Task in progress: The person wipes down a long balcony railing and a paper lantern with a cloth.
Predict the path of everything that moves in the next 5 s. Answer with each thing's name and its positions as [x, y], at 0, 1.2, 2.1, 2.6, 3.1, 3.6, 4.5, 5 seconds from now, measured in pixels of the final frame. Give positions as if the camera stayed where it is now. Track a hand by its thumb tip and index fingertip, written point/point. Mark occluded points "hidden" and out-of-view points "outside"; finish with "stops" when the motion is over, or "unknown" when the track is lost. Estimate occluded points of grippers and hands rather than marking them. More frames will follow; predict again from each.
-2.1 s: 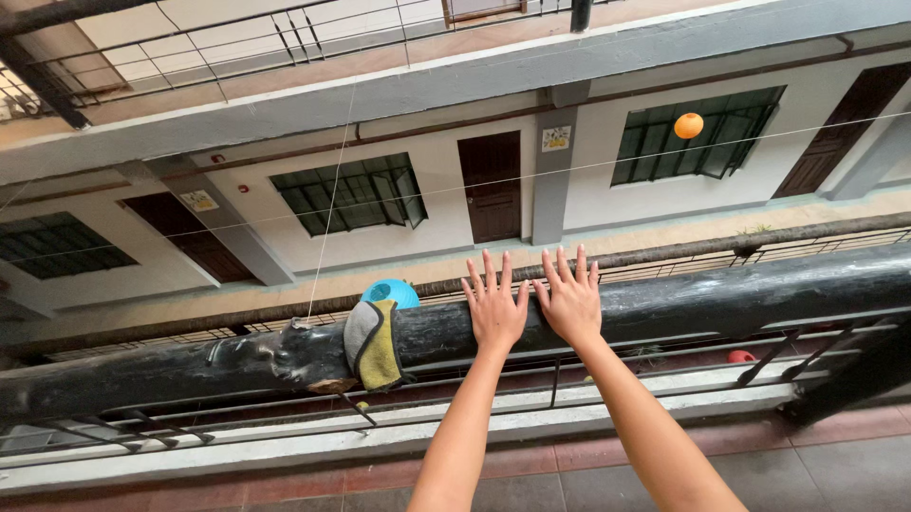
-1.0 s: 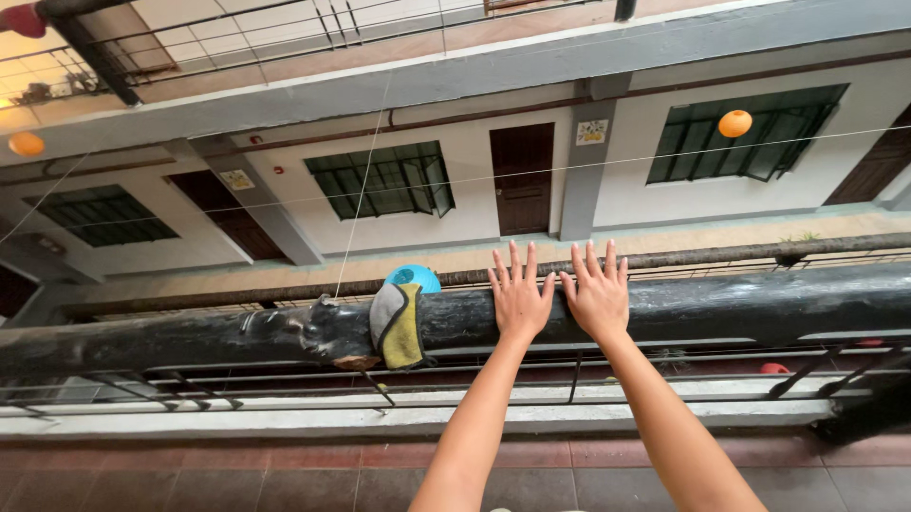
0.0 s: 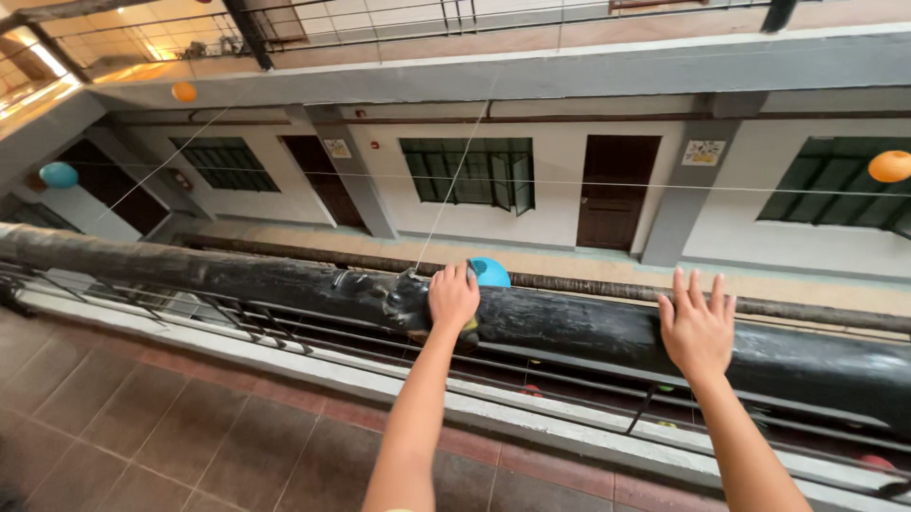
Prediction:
yellow-green and grey cloth: [458, 321] [405, 305] [435, 298] [463, 307] [614, 328] [504, 341] [774, 397] [642, 367]
left hand: [474, 277]/[467, 267] [413, 327]/[411, 322] [457, 283]/[447, 285] [471, 291]/[468, 292] [608, 349]/[606, 324] [508, 311]/[503, 319] [708, 407]/[737, 389] [592, 375]/[616, 367]
right hand: [660, 298]/[678, 270] [668, 298]/[686, 269] [634, 302]/[650, 275] [638, 310]/[653, 285] [664, 345]/[670, 311] [774, 421]/[799, 387] [807, 476]/[834, 440] [812, 498]/[839, 464]

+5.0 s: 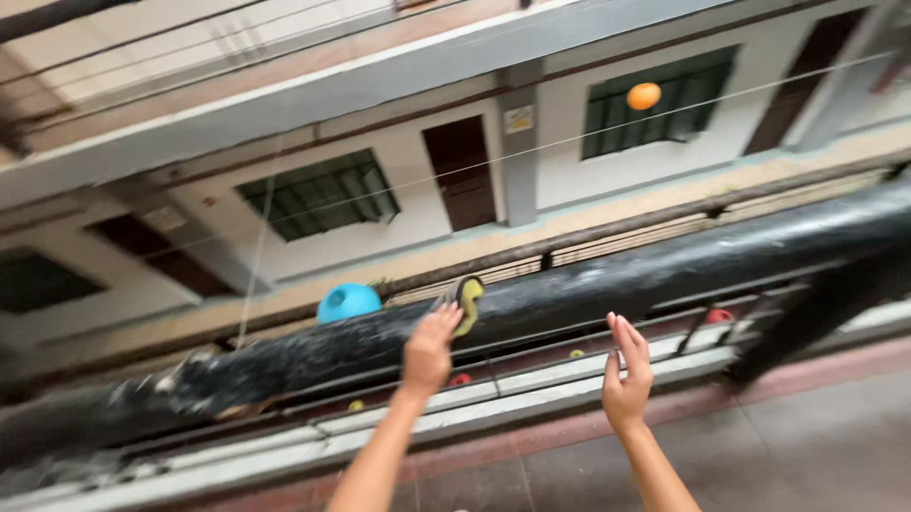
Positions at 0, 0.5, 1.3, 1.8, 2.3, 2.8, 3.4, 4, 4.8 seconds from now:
yellow-green and grey cloth: [463, 304] [622, 252] [556, 312] [701, 254] [733, 221] [537, 254] [691, 208] [761, 241] [719, 264]
left hand: [440, 330]/[457, 315] [664, 258]/[669, 225] [572, 276]/[563, 283] [765, 259]/[735, 236] [734, 270]/[752, 237] [549, 272]/[542, 254] [761, 219]/[743, 205] [802, 196]/[804, 203] [702, 293]/[718, 235]
right hand: [614, 352]/[618, 317] [658, 370]/[665, 337] [656, 341]/[667, 313] [698, 427]/[721, 402] [743, 374]/[754, 342] [768, 352]/[777, 321] [796, 341]/[810, 312] [773, 257]/[849, 244] [746, 317]/[738, 303]

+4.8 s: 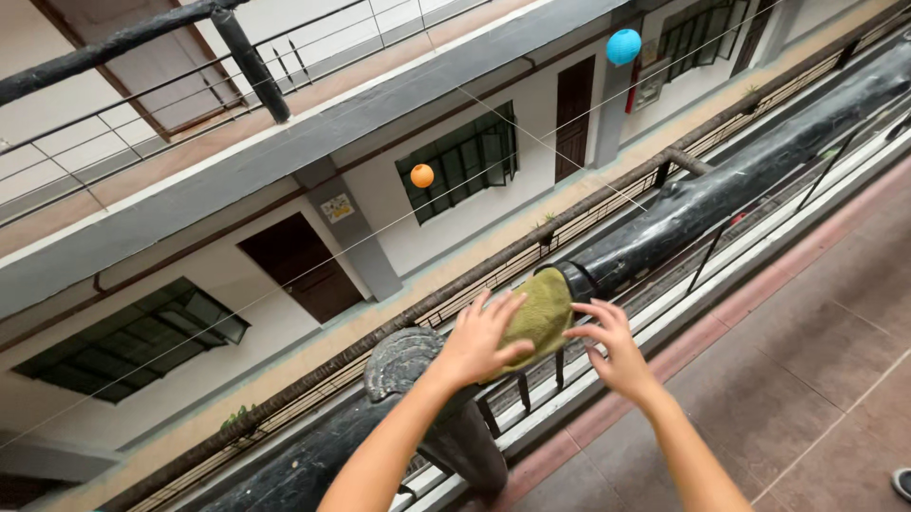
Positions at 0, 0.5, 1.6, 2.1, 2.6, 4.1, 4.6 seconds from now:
yellow-green and grey cloth: [537, 316] [558, 295] [590, 225] [515, 298] [631, 217] [698, 208] [723, 189]
left hand: [534, 347]/[525, 289] [575, 328]/[547, 260] [607, 237]/[553, 199] [519, 302]/[516, 301] [651, 228]/[626, 222] [717, 240]/[679, 190] [744, 207]/[697, 178]
right hand: [582, 350]/[569, 341] [618, 344]/[604, 328] [648, 332]/[632, 317] [678, 303]/[662, 291] [708, 289]/[691, 281] [717, 303]/[702, 290] [752, 237]/[737, 230]

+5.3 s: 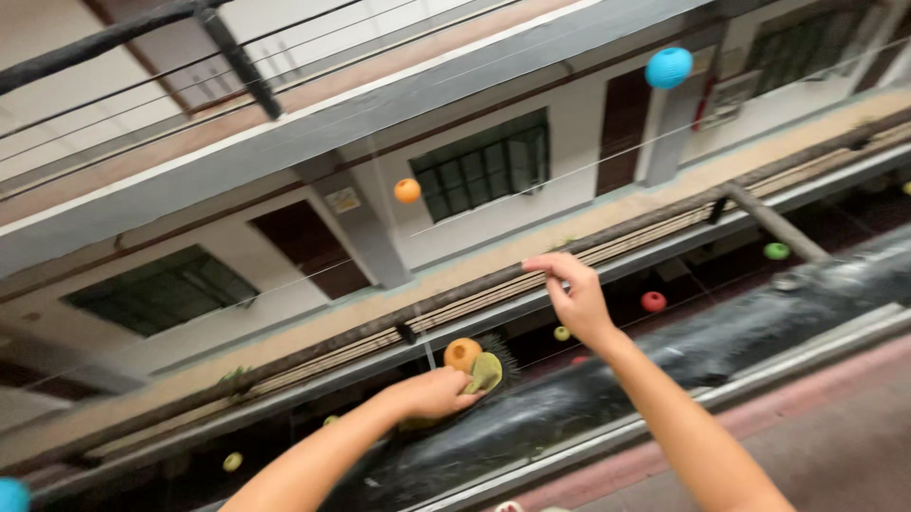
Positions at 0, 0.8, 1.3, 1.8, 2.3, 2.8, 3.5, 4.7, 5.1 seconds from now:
yellow-green and grey cloth: [480, 377] [429, 316] [438, 295] [421, 307] [384, 267] [349, 234] [176, 179] [364, 214] [258, 291]
orange paper lantern: [463, 357] [463, 357] [463, 357] [463, 357] [435, 363] [422, 355] [375, 302] [369, 272] [338, 256]
left hand: [483, 392]/[463, 397] [412, 284]/[425, 286] [417, 265]/[422, 275] [413, 279]/[418, 286] [357, 236]/[373, 236] [317, 198]/[341, 203] [188, 184]/[214, 194] [364, 265]/[361, 230] [240, 262]/[285, 252]
right hand: [551, 277]/[531, 265] [516, 280]/[501, 277] [537, 331]/[519, 326] [516, 318]/[500, 316] [458, 324]/[446, 323] [394, 334]/[384, 324] [386, 279]/[389, 288] [374, 266]/[371, 249] [376, 216]/[363, 228]

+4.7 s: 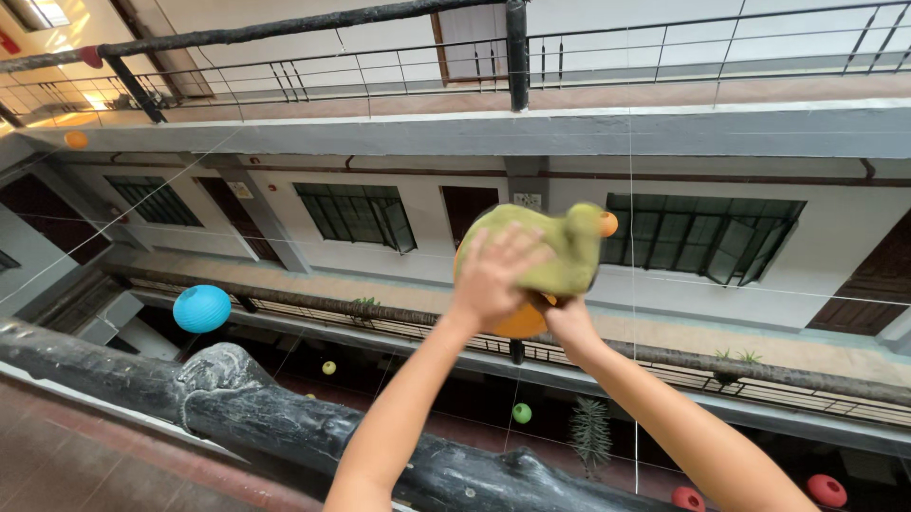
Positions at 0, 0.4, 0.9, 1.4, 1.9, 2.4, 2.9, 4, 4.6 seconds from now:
yellow-green and grey cloth: [548, 249] [432, 267] [456, 279] [431, 245] [533, 250] [486, 246] [454, 242] [462, 293] [531, 244]
orange paper lantern: [515, 292] [499, 266] [521, 260] [512, 259] [526, 280] [549, 274] [536, 266] [535, 268] [524, 263]
left hand: [525, 291]/[539, 261] [431, 239]/[465, 246] [445, 238]/[476, 248] [412, 232]/[446, 228] [559, 279]/[551, 248] [490, 245]/[504, 255] [462, 240]/[478, 243] [457, 248]/[477, 262] [526, 269]/[519, 241]
right hand: [530, 294]/[534, 278] [556, 254]/[539, 259] [586, 237]/[586, 258] [557, 271]/[564, 299] [553, 278]/[540, 278] [557, 282]/[537, 285] [558, 279]/[543, 283] [592, 254]/[594, 264] [546, 284]/[551, 267]

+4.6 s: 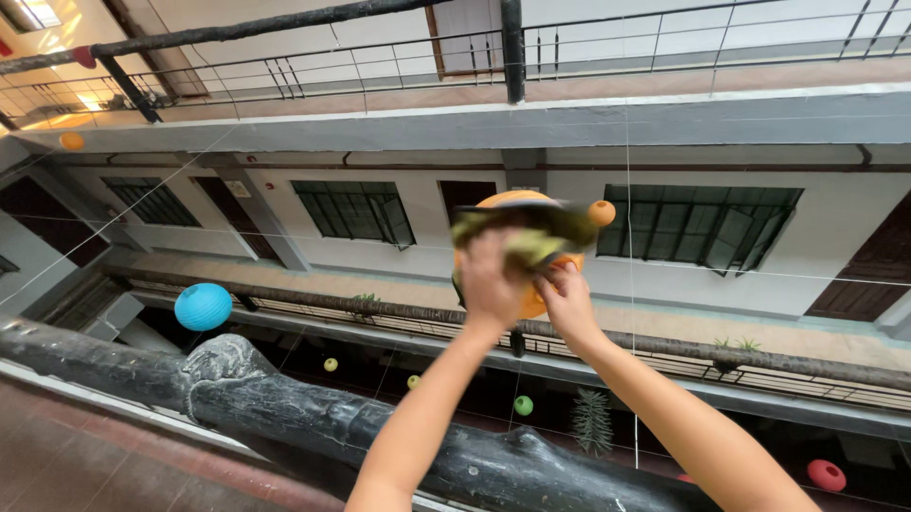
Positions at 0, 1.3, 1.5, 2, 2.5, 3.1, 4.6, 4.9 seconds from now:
yellow-green and grey cloth: [524, 236] [493, 254] [497, 257] [496, 254] [475, 250] [466, 293] [531, 321] [509, 252]
orange paper lantern: [520, 256] [544, 253] [548, 251] [545, 249] [531, 253] [540, 267] [573, 234] [547, 240]
left hand: [519, 262]/[512, 233] [501, 266]/[505, 250] [504, 266]/[510, 255] [502, 265]/[510, 251] [487, 244]/[491, 236] [462, 247]/[492, 259] [538, 274]/[528, 288] [530, 271]/[496, 236]
right hand: [540, 276]/[545, 259] [550, 273]/[558, 286] [551, 272]/[558, 286] [552, 273]/[552, 281] [568, 260]/[549, 265] [602, 259]/[582, 265] [562, 282]/[554, 266] [568, 271]/[568, 266]

